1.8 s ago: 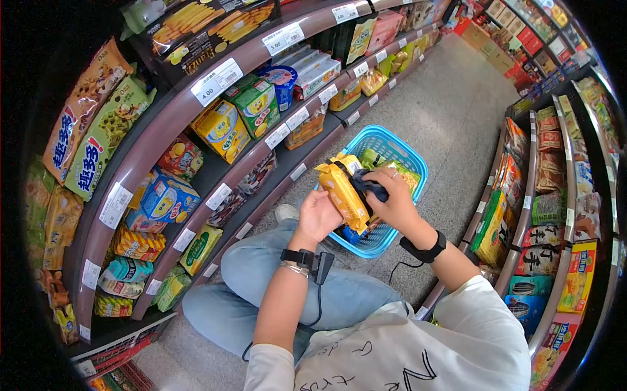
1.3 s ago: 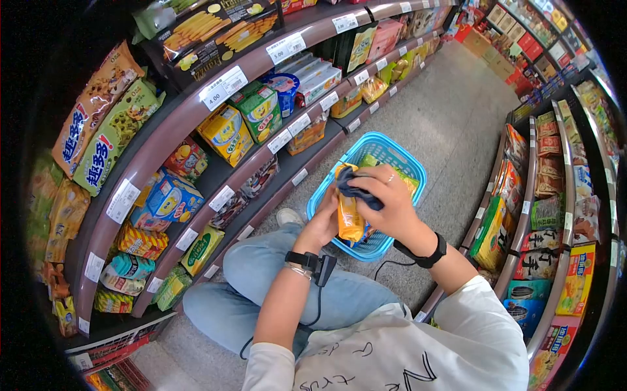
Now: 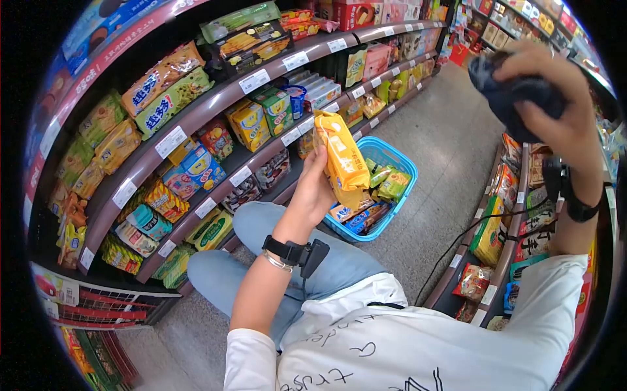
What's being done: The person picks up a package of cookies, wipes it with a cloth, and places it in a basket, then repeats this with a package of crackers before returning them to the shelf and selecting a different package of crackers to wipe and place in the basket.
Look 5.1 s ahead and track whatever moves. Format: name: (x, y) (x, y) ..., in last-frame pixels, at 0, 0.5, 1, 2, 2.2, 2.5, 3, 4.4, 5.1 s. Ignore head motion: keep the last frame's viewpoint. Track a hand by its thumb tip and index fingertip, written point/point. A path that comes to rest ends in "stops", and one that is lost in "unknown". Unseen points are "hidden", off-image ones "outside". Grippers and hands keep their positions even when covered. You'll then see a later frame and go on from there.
yellow cracker package: (342, 156) (188, 160) (107, 168) (88, 198) (84, 183) (81, 189) (86, 194) (89, 188) (89, 188)
dark blue cloth: (514, 98) (231, 63) (157, 144) (125, 178) (118, 172) (116, 188) (111, 204) (114, 187) (388, 150)
left hand: (322, 147)/(334, 144) (165, 167)/(164, 152) (94, 187)/(104, 172) (78, 204)/(71, 192) (72, 188)/(62, 187) (70, 200)/(66, 201) (85, 203)/(73, 209) (94, 173)/(82, 177) (334, 127)/(328, 127)
right hand: (530, 101)/(511, 77) (194, 87)/(212, 54) (124, 155)/(138, 136) (95, 187)/(104, 168) (90, 172)/(98, 162) (91, 184)/(97, 166) (90, 200)/(97, 183) (101, 171)/(104, 171) (393, 130)/(396, 135)

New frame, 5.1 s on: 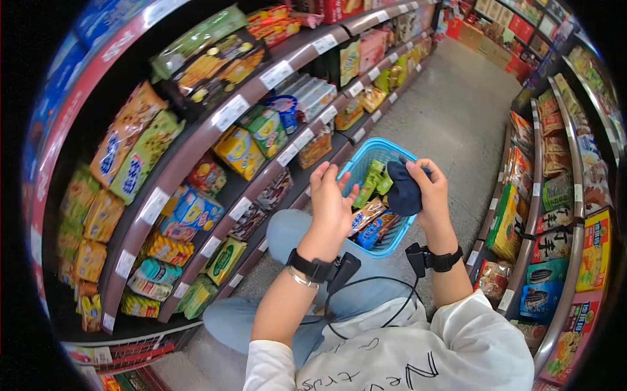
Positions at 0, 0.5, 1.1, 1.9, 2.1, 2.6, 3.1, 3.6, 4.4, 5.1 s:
dark blue cloth: (404, 191) (388, 211) (365, 209) (382, 207) (401, 203) (363, 207) (254, 284) (233, 239) (251, 270) (247, 269)
green cracker package: (367, 188) (367, 188) (370, 179) (362, 184) (374, 180) (309, 201) (251, 233) (251, 257) (238, 249) (230, 266)
left hand: (335, 166)/(328, 161) (346, 172)/(343, 169) (340, 172)/(338, 172) (350, 172)/(347, 170) (358, 179)/(355, 169) (291, 209)/(297, 187) (226, 256)/(245, 232) (223, 262)/(239, 243) (216, 263)/(234, 242) (209, 280)/(229, 259)
right hand: (408, 164)/(412, 170) (385, 195)/(387, 198) (358, 186)/(369, 196) (373, 189)/(375, 195) (389, 188)/(391, 189) (343, 187)/(346, 179) (272, 294)/(245, 286) (244, 248)/(221, 237) (262, 282)/(237, 269) (247, 273)/(233, 258)

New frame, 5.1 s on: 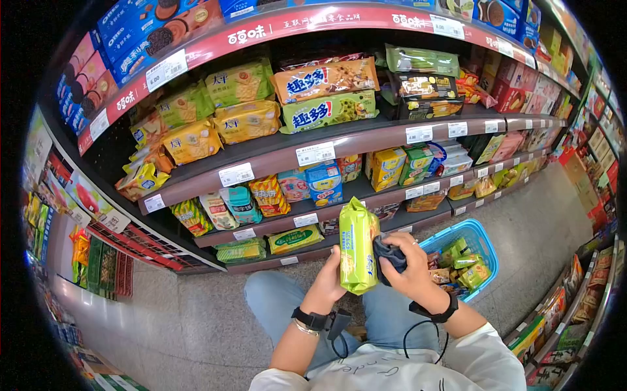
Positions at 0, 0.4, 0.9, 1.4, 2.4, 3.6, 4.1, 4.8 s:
dark blue cloth: (389, 256) (388, 230) (370, 244) (386, 263) (375, 265) (374, 231) (371, 239) (335, 230)
green cracker package: (358, 246) (361, 256) (357, 253) (353, 230) (350, 233) (364, 249) (349, 250) (279, 189)
left hand: (333, 245)/(358, 240) (346, 248)/(361, 234) (344, 245)/(347, 228) (344, 233)/(344, 221) (353, 248)/(340, 225) (347, 245)/(359, 230) (343, 244)/(335, 226) (266, 197)/(241, 184)
right hand: (383, 260)/(386, 241) (381, 238)/(383, 216) (372, 258)/(369, 237) (385, 271)/(380, 254) (377, 278)/(369, 261) (376, 244)/(372, 225) (372, 246)/(364, 232) (307, 229)/(314, 202)

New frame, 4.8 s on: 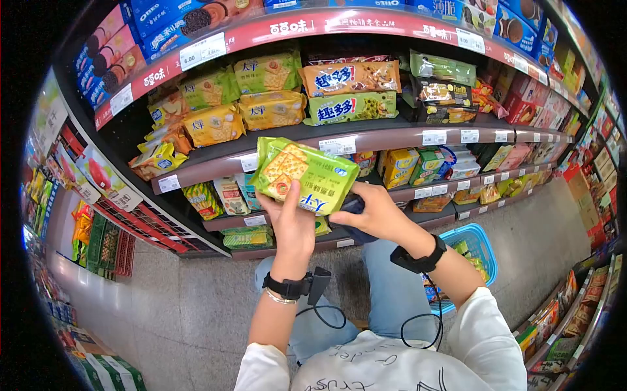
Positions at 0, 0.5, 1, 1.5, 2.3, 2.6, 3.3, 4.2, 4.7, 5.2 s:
dark blue cloth: (357, 219) (322, 158) hidden hidden (321, 160) (369, 186) (484, 289) (466, 293) (463, 291) (470, 294)
green cracker package: (305, 177) (270, 126) (266, 117) (268, 118) stops
left hand: (295, 182)/(269, 169) (251, 140)/(233, 137) (255, 133)/(236, 134) (258, 135)/(238, 135) (249, 126)/(224, 117) (363, 178)/(343, 153) (486, 247)/(487, 239) unknown
right hand: (331, 216)/(338, 192) (300, 139)/(307, 129) (291, 132)/(307, 128) (291, 129)/(307, 124) (306, 130)/(312, 127) (365, 162)/(368, 163) (489, 273)/(490, 277) (472, 280)/(479, 287) (469, 279)/(479, 284) (473, 277)/(476, 276)

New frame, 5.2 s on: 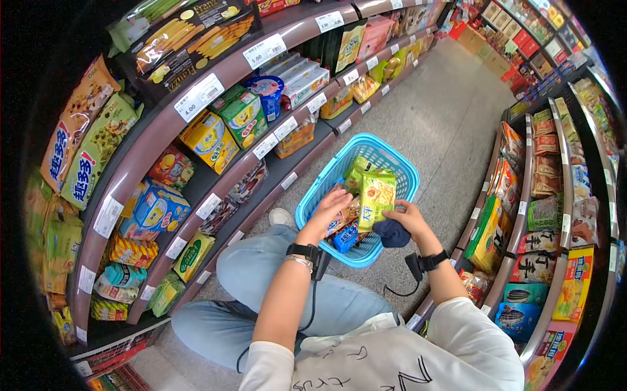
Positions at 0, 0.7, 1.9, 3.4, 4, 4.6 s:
dark blue cloth: (392, 233) (319, 201) (320, 231) (341, 217) (330, 233) (344, 225)
green cracker package: (377, 200) (322, 215) (331, 202) (322, 217) (320, 209) (321, 205)
left hand: (348, 197)/(345, 193) (300, 191)/(328, 188) (305, 196)/(336, 194) (295, 199)/(327, 193) (314, 206)/(324, 197) (296, 195)/(319, 186)
right hand: (385, 213)/(389, 206) (316, 215)/(317, 190) (329, 246)/(316, 228) (340, 234)/(338, 219) (335, 247)/(329, 233) (326, 243)/(345, 213)

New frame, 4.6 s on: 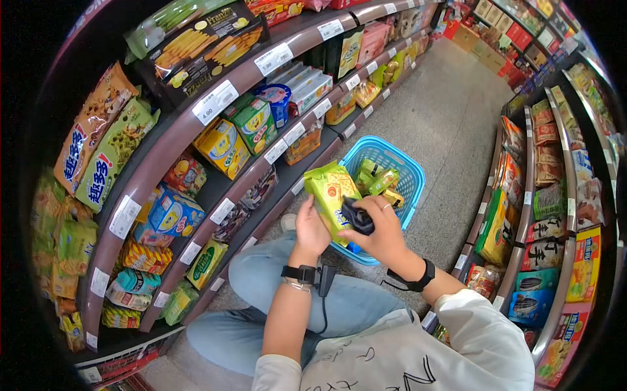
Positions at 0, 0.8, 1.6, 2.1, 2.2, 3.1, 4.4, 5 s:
dark blue cloth: (358, 217) (380, 192) (340, 221) (328, 221) (337, 199) (345, 244) (354, 215) (195, 302)
green cracker package: (334, 199) (338, 200) (336, 199) (345, 198) (347, 219) (338, 198) (314, 227) (244, 316)
left hand: (310, 192)/(331, 184) (335, 203)/(333, 187) (327, 202)/(324, 183) (348, 225)/(336, 191) (351, 228)/(341, 193) (340, 211)/(333, 191) (317, 221)/(305, 194) (189, 309)/(205, 274)
right hand: (341, 235)/(358, 205) (367, 193)/(372, 178) (351, 229)/(338, 217) (346, 231)/(328, 217) (349, 212)/(332, 194) (357, 259)/(341, 244) (350, 224)/(343, 207) (226, 308)/(192, 309)

